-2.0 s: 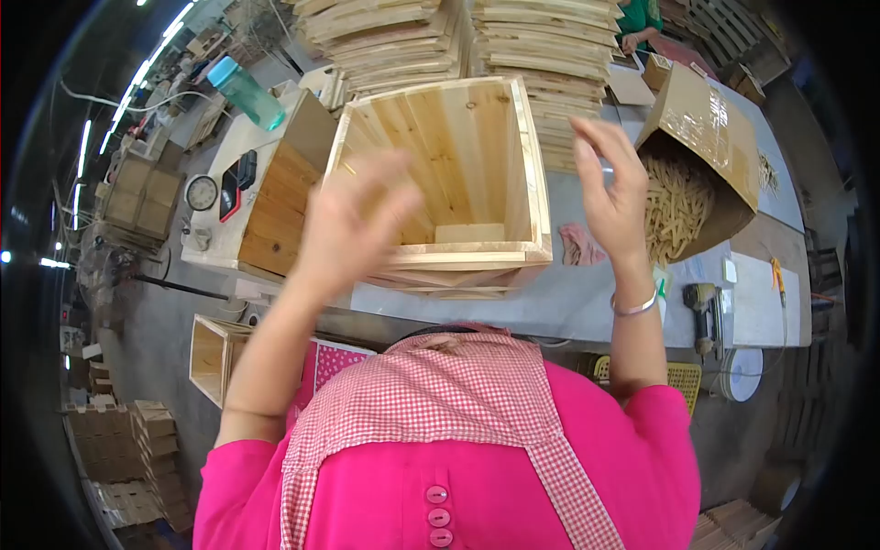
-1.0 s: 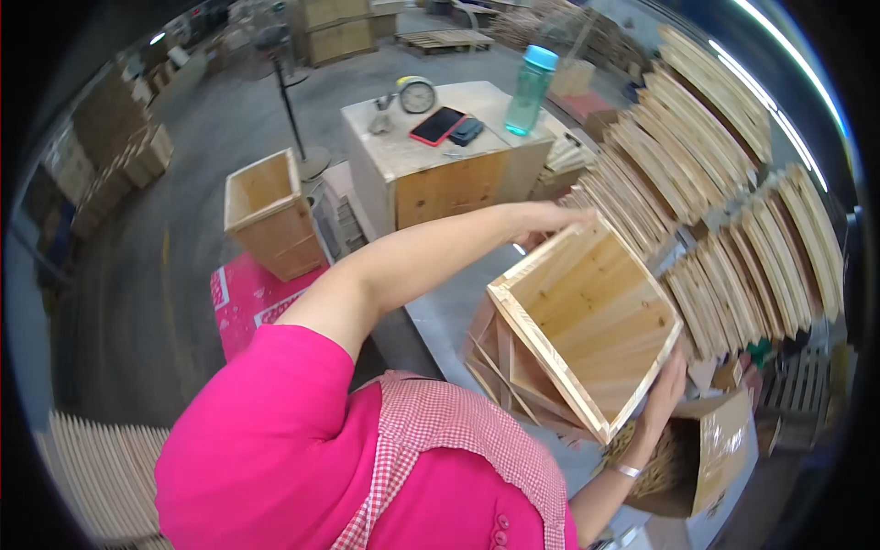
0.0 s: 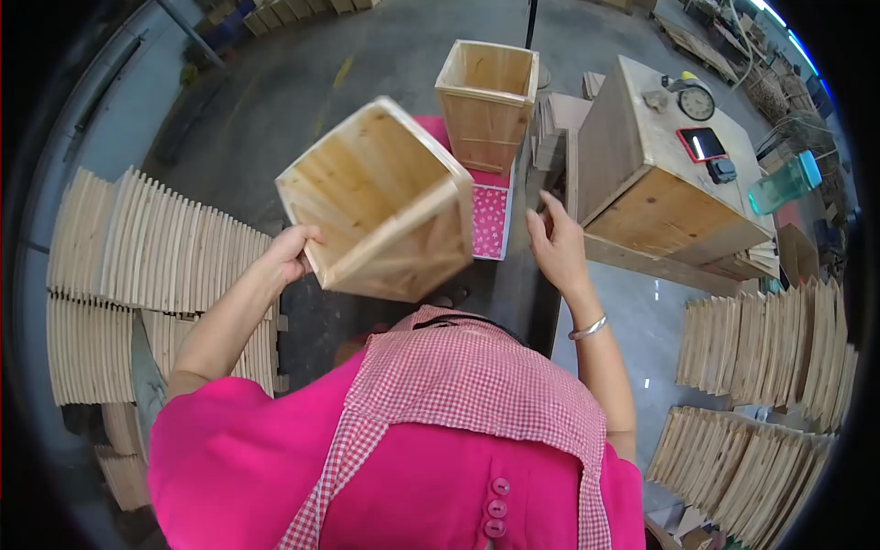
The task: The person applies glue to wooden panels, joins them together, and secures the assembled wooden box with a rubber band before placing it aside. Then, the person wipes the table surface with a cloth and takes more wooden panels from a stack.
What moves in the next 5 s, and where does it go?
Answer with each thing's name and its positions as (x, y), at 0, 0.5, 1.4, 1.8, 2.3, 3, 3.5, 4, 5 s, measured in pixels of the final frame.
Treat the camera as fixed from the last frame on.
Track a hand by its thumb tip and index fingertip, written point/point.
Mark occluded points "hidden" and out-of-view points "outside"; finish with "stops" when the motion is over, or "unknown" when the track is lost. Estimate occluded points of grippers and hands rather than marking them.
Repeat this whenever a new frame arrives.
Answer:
tapered wooden box: (381, 203) (367, 91) (443, 180) stops
pink cloth: (589, 479) (589, 479) (589, 479) (589, 479) (589, 479) (589, 479) (589, 479) (625, 403) (493, 472)
red plastic stool: hidden hidden hidden (429, 395) (420, 413) hidden hidden hidden hidden
left hand: (323, 237)/(331, 227) (354, 117)/(357, 121) (455, 150)/(452, 158) (551, 360)/(564, 379) (557, 377)/(556, 394) (551, 378)/(558, 396) (545, 370)/(558, 394) (544, 375)/(570, 389) (536, 417)/(557, 429)
right hand: (530, 216)/(540, 196) (533, 305)/(534, 308) (426, 388)/(430, 393) (426, 374)/(423, 382) (459, 381)/(454, 384) (461, 415)/(456, 416) (479, 444)/(478, 444) (612, 397)/(625, 389) (484, 473)/(489, 477)

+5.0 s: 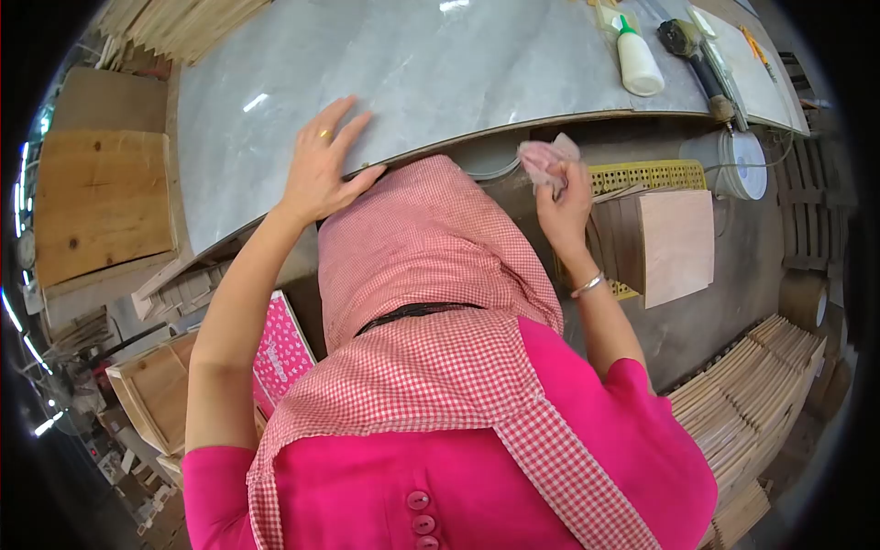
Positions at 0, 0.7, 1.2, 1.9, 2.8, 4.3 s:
pink cloth: (547, 159) (477, 181) (498, 168) hidden hidden hidden
left hand: (374, 165)/(369, 116) (452, 236)/(457, 213) (450, 239)/(454, 221) (448, 159)/(470, 104) (454, 139)/(470, 89) (456, 146)/(467, 102)
right hand: (549, 183)/(552, 170) (485, 175)/(479, 161) (489, 171)/(495, 169) (482, 144)/(488, 127) (507, 144)/(516, 140) (500, 123)/(509, 120)

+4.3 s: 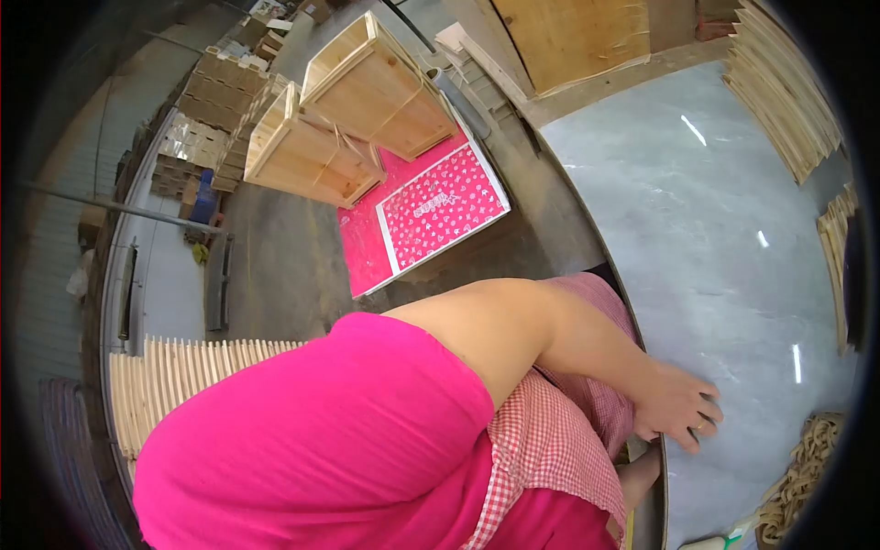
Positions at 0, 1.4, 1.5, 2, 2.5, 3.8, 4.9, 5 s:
pink cloth: hidden (711, 248) (758, 389) (694, 91) (818, 287) (774, 462) (704, 418) (724, 477)
left hand: (657, 437)/(690, 450) (566, 295)/(575, 292) (564, 284)/(570, 284) (609, 329)/(623, 320) (612, 358)/(624, 345) (636, 419)/(644, 407) (602, 348)/(616, 336) (599, 341)/(608, 333)
right hand: (678, 421)/(679, 427) (697, 277)/(707, 244) (744, 395)/(763, 380) (687, 101)/(689, 91) (809, 293)/(818, 282) (751, 481)/(772, 467) (679, 448)/(703, 422) (698, 493)/(722, 483)

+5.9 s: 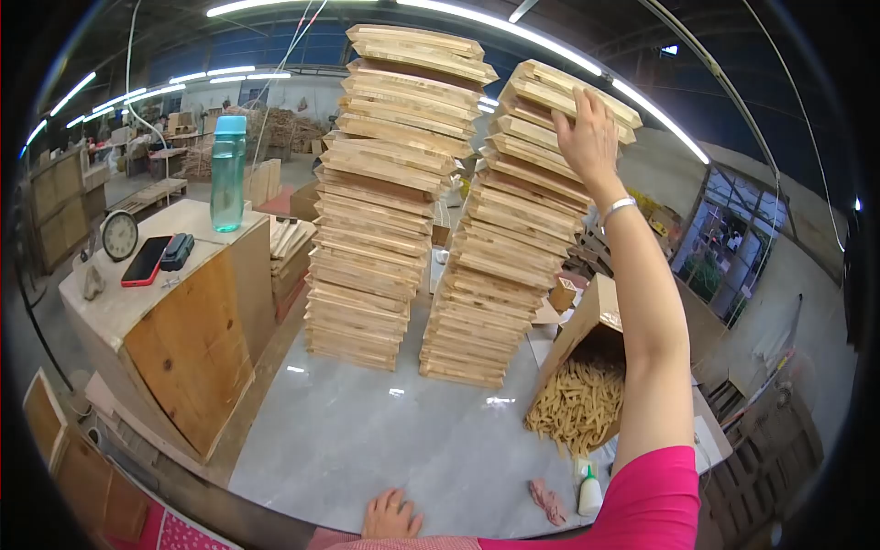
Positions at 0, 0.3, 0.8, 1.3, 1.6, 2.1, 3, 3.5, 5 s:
wooden panels with two dark knots: (575, 99) (569, 96) (595, 91) (573, 87) (589, 192) (467, 430) (385, 481) (354, 493) (364, 461)
left hand: (419, 516)/(407, 505) (419, 522)/(410, 503) (421, 526)/(413, 504) (451, 450)/(434, 415) (588, 222)/(588, 221) (423, 473)/(441, 455) (334, 541)/(339, 537) (320, 545)/(314, 530) (323, 494)/(317, 475)
right hand: (557, 115)/(575, 90) (518, 65)/(543, 60) (561, 54)/(588, 48) (615, 109)/(605, 83) (584, 246)/(577, 184) (427, 521)/(425, 484) (417, 414)/(423, 400) (389, 387)/(396, 373) (493, 449)/(496, 438)

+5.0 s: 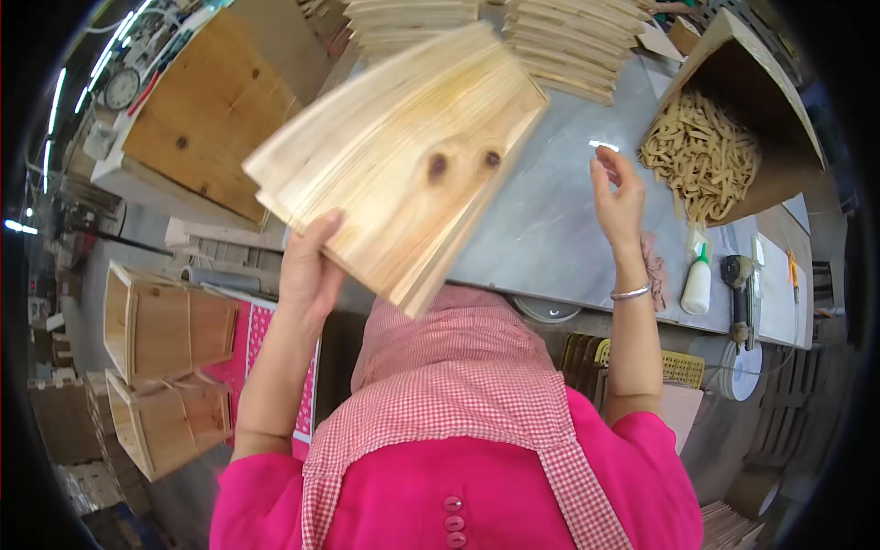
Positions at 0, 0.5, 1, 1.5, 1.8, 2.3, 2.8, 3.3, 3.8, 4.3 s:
wooden panels with two dark knots: (406, 165) (482, 182) (491, 183) (488, 189) (491, 184) (494, 179) (476, 188) (491, 174) (478, 179) (478, 179)
left hand: (336, 214)/(342, 194) (385, 200)/(400, 204) (410, 263)/(412, 270) (405, 288)/(404, 293) (398, 260)/(400, 265) (398, 263)/(397, 268) (393, 269)/(391, 270) (392, 272)/(393, 276) unknown
right hand: (594, 166)/(599, 152) (595, 157)/(601, 145) (519, 111)/(529, 105) (535, 126)/(557, 118) (546, 128)/(564, 123) (540, 124)/(553, 122) (534, 128)/(548, 124) (536, 129)/(550, 123) (538, 129)/(552, 116) (537, 130)/(551, 116)

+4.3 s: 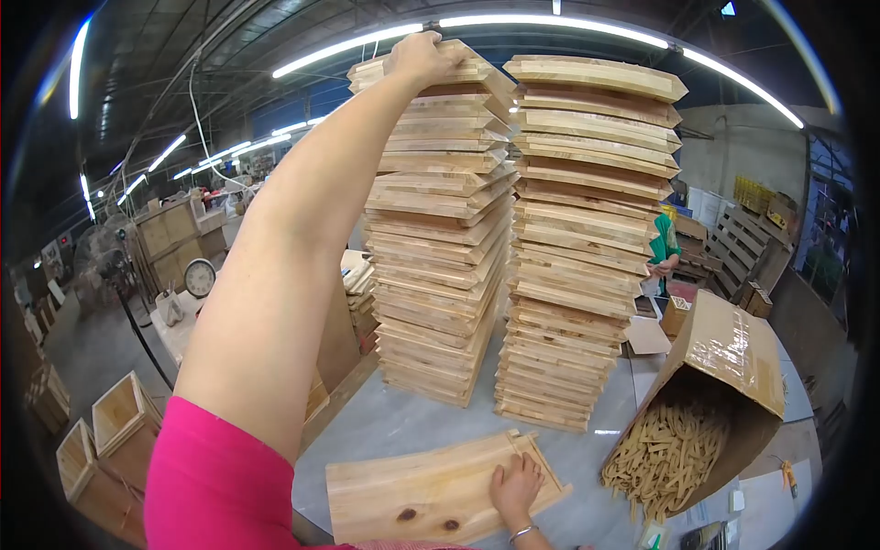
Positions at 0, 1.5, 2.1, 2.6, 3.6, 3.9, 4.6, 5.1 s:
pale cross-braced wooden panels: (419, 66) hidden (358, 488) (378, 511) (378, 511) (380, 517) (351, 513) (364, 515)

